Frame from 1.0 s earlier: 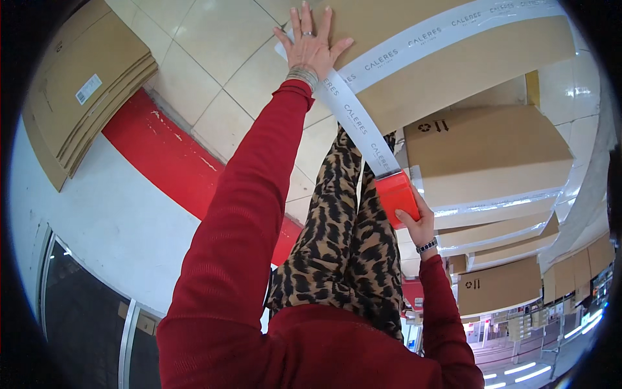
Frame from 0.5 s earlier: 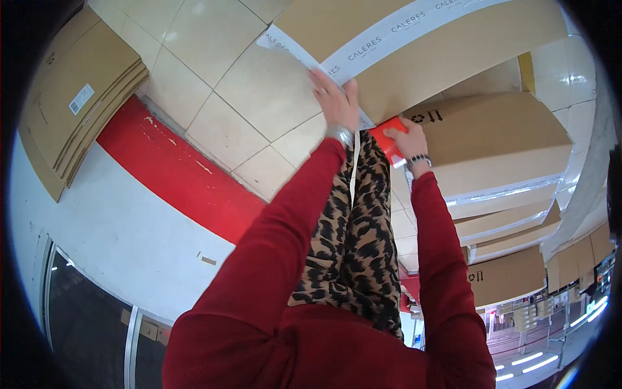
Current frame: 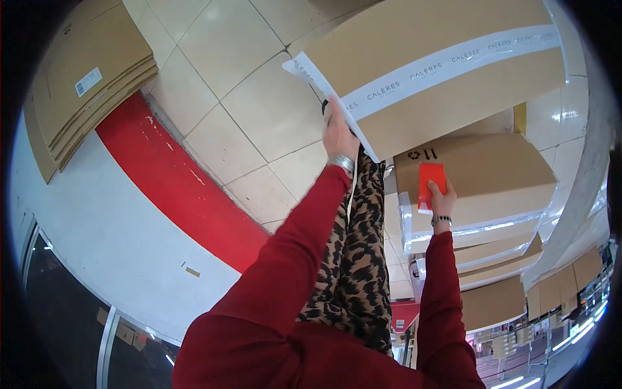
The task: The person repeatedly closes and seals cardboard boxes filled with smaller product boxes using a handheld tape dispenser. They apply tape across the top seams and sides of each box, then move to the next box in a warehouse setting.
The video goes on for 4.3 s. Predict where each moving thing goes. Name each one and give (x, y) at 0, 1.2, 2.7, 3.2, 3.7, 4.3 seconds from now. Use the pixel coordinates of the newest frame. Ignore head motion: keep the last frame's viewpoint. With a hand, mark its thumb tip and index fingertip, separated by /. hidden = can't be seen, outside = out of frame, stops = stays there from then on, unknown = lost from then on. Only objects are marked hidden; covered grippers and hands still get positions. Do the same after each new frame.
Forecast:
red tape dispenser: (431, 185) (502, 210) (559, 196) (576, 188) (601, 116) hidden
cardboard box with white tape: (432, 73) (452, 45) (533, 29) (514, 20) (500, 10) (476, 22)
left hand: (354, 128)/(326, 100) (329, 128)/(347, 118) (522, 37)/(509, 17) outside (505, 9)/outside (465, 7)/(449, 18)
right hand: (430, 181)/(439, 175) (504, 209)/(513, 200) (561, 197)/(562, 194) (578, 188)/(578, 182) unknown

